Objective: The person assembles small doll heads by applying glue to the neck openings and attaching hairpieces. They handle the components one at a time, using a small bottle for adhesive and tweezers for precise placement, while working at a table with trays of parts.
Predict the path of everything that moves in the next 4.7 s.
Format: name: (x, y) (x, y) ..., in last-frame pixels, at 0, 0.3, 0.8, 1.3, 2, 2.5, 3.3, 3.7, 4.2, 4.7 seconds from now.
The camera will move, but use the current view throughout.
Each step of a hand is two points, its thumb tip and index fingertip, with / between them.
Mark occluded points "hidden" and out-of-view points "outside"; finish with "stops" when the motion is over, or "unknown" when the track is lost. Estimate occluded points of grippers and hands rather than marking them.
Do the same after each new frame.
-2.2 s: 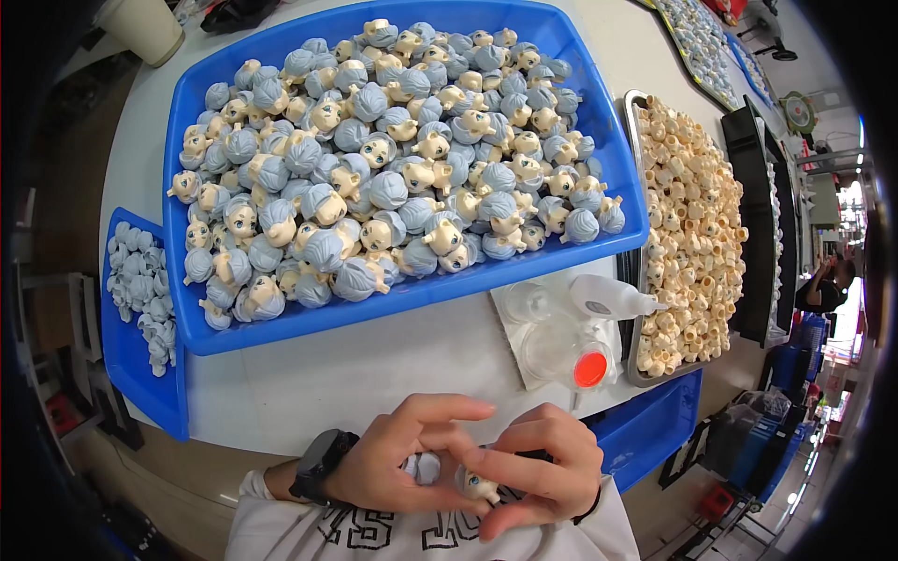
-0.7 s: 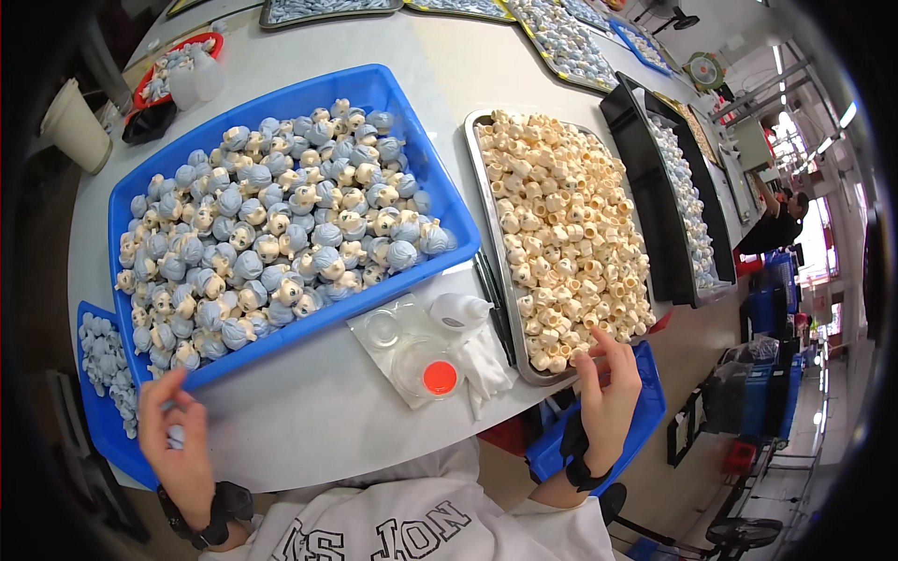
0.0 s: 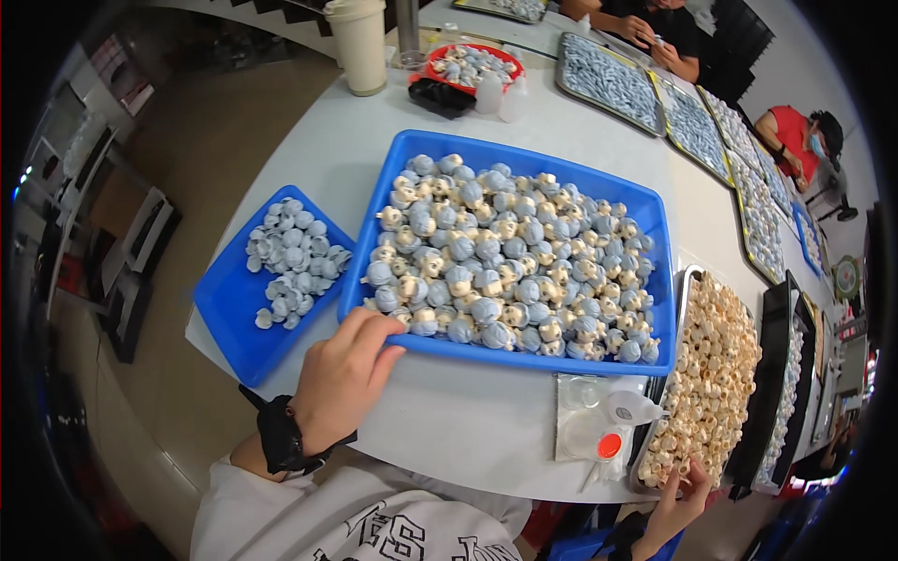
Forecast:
large blue bin of doll heads: (512, 259) (514, 256) (526, 248) (511, 255) (512, 276) stops
cream doll head: hidden (682, 488) (554, 555) (510, 415) (527, 496) (539, 493) (533, 478) (525, 461) (529, 454) (532, 457)
left hand: (397, 352)/(396, 330) (397, 356)/(397, 331) (389, 340)/(386, 320) (374, 352)/(372, 334) (455, 464)/(483, 464) (536, 476)/(549, 479) (538, 483)/(534, 479) (525, 459)/(528, 461) (541, 446)/(521, 457) (542, 452)/(529, 459)
right hand: (678, 475)/(688, 466) (680, 492)/(691, 479) (559, 556)/(545, 528) (507, 421)/(500, 401) (504, 511)/(526, 482) (508, 510)/(544, 486) (523, 493)/(554, 468) (577, 464)/(632, 458) (578, 456)/(632, 431) (584, 450)/(636, 428)

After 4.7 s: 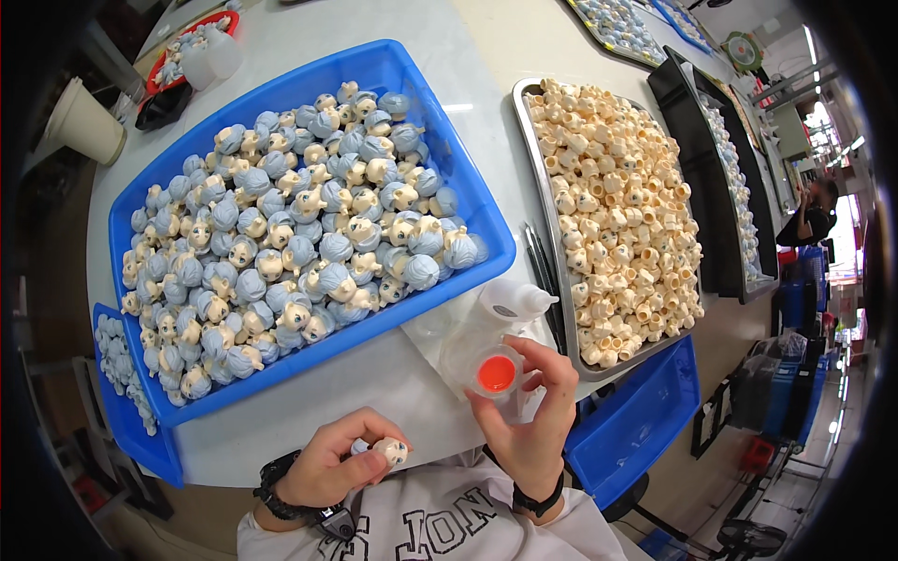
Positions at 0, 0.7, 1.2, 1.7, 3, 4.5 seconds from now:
cream doll head: (391, 452) (398, 470) (511, 385) (505, 373) (517, 435) (412, 485)
light blue hairpiece: hidden (363, 466) (346, 436) (332, 429) (390, 452) (401, 486)
light blue hairpiece: hidden hidden hidden hidden (333, 459) (352, 469)
left hand: (384, 452)/(403, 445) (404, 493)/(411, 461) (347, 445)/(379, 424) (340, 445)/(366, 423) (390, 480)/(383, 427) (397, 492)/(390, 482)
right hand: (477, 394)/(524, 345) (421, 478)/(402, 462) (523, 401)/(516, 374) (516, 389)/(507, 364) (505, 443)/(530, 426) (384, 503)/(392, 453)

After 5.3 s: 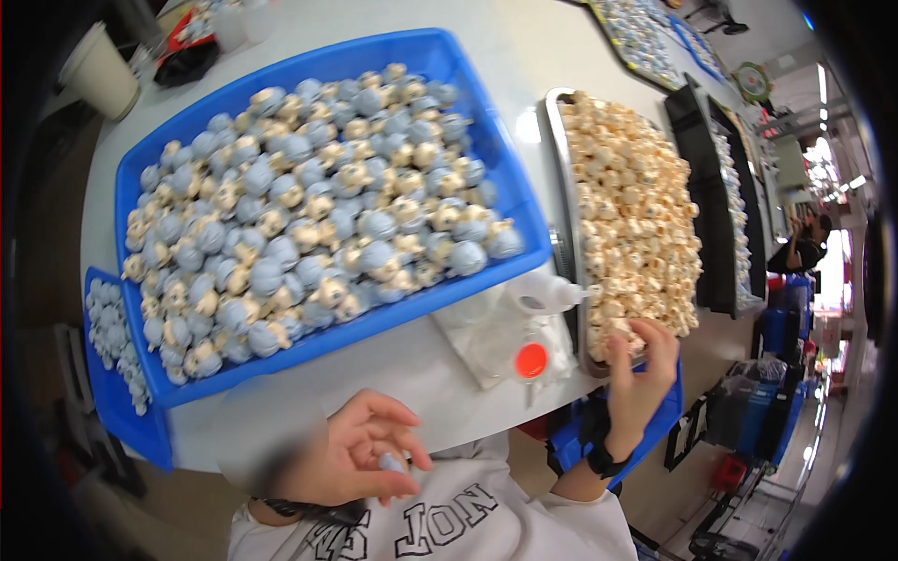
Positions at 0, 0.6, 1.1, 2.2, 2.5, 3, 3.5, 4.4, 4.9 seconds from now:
cream doll head: hidden (582, 378) (544, 368) (540, 365) (547, 373) (443, 477) (427, 450) (427, 447) (411, 433)
light blue hairpiece: (393, 464) (395, 435) (392, 435) (398, 419) (397, 416) (413, 462) (414, 452) (414, 452) (405, 441)
left hand: (412, 479)/(406, 428) (395, 459)/(396, 409) (397, 459)/(391, 418) (392, 444)/(394, 397) (392, 443)/(391, 391) (399, 478)/(412, 437) (403, 466)/(410, 420) (395, 449)/(404, 414) (383, 435)/(395, 392)
right hand: (621, 340)/(637, 328) (561, 393)/(599, 370) (535, 382)/(554, 358) (523, 380)/(558, 363) (530, 392)/(569, 372) (428, 501)/(454, 466) (419, 479)/(433, 438) (404, 477)/(421, 423) (395, 448)/(399, 406)

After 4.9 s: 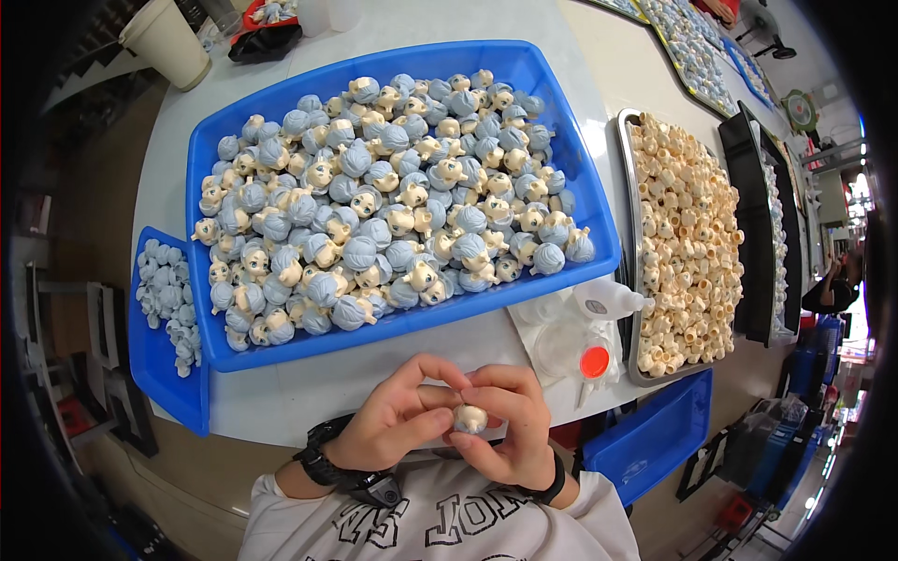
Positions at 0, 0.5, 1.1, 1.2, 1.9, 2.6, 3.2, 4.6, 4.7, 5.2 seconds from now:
cream doll head: (471, 418) (476, 410) (493, 404) (501, 408) hidden hidden hidden hidden hidden hidden
light blue hairpiece: (464, 425) (470, 420) (492, 416) (501, 420) hidden hidden hidden hidden hidden hidden
left hand: (443, 417)/(460, 378) (450, 416)/(458, 375) (462, 411)/(469, 377) (451, 432)/(460, 395) (214, 387)/(157, 349) (206, 313)/(156, 272) (212, 310)/(151, 256) stops
right hand: (452, 431)/(466, 390) (464, 426)/(466, 384) (484, 419)/(484, 390) (492, 423)/(491, 396) (425, 444)/(405, 411) (457, 419)/(449, 417) (472, 403)/(462, 398) (461, 407)/(453, 403) (463, 405)/(454, 401) (472, 406)/(463, 400)

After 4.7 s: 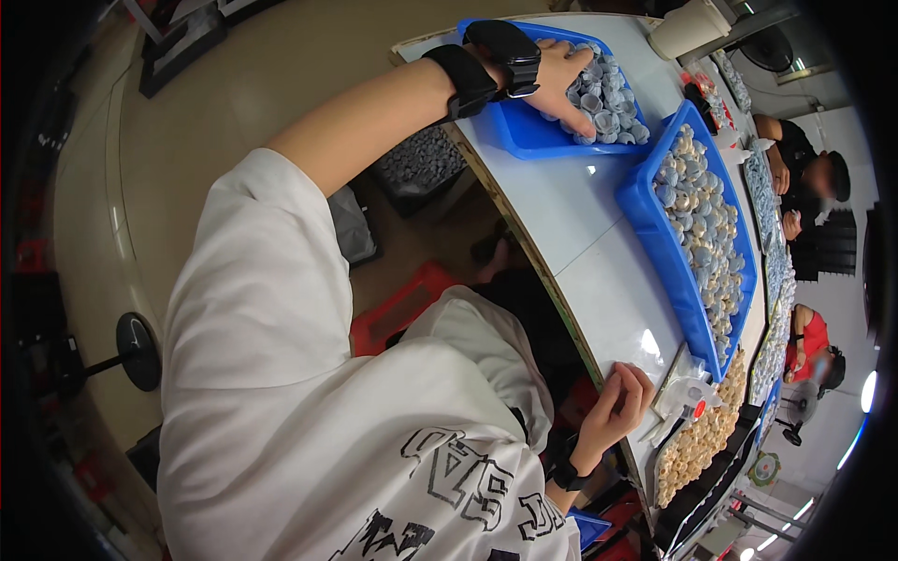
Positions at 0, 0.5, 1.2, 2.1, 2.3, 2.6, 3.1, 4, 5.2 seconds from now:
small blue tray of hairpieces: (558, 93) (558, 93) (558, 93) (558, 93) (558, 93) (558, 93) (562, 90) (508, 81) (508, 75)
right hand: (619, 377)/(619, 370) (619, 383)/(620, 375) (621, 381)/(622, 372) (618, 388)/(619, 377) (618, 389)/(618, 381) (615, 384)/(617, 378) (604, 381)/(608, 373) (595, 394)/(604, 385) (596, 388)/(607, 375)

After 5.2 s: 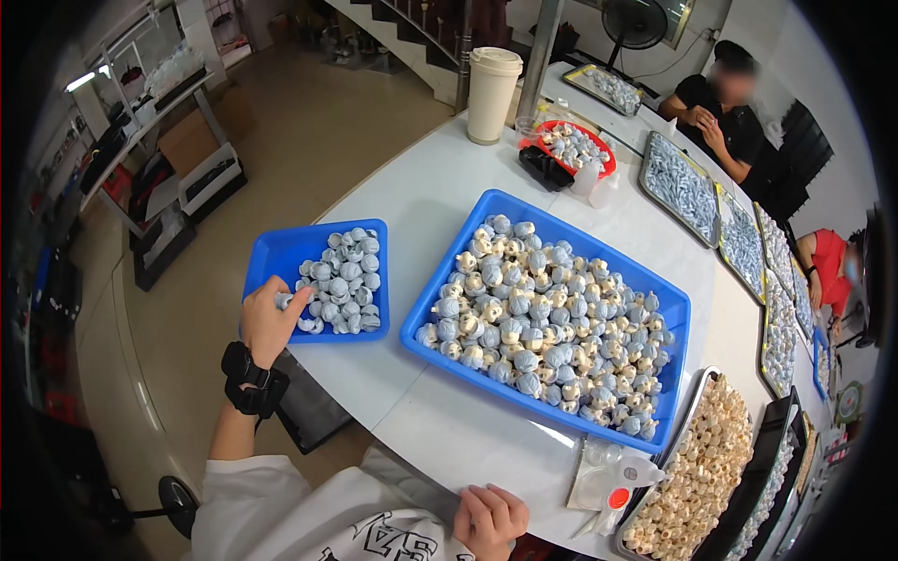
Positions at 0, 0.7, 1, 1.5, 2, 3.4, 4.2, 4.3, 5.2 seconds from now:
handful of light blue hairpieces: (285, 300) (425, 481) (486, 473) (492, 449) (498, 439) (500, 433) (501, 438) (500, 444) (516, 461)
left hand: (310, 291)/(287, 298) (452, 447)/(451, 486) (507, 425)/(525, 456) (492, 410)/(514, 441) (489, 405)/(514, 426) (493, 402)/(514, 417) (490, 404)/(511, 418) (488, 410)/(508, 424) (521, 434)/(531, 437)
right hand: (470, 504)/(473, 493) (456, 512)/(484, 486) (492, 483)/(522, 454) (492, 487)/(525, 456) (487, 478)/(506, 463) (487, 466)/(526, 448) (495, 476)/(536, 449) (503, 483)/(541, 455) (532, 474)/(552, 457)

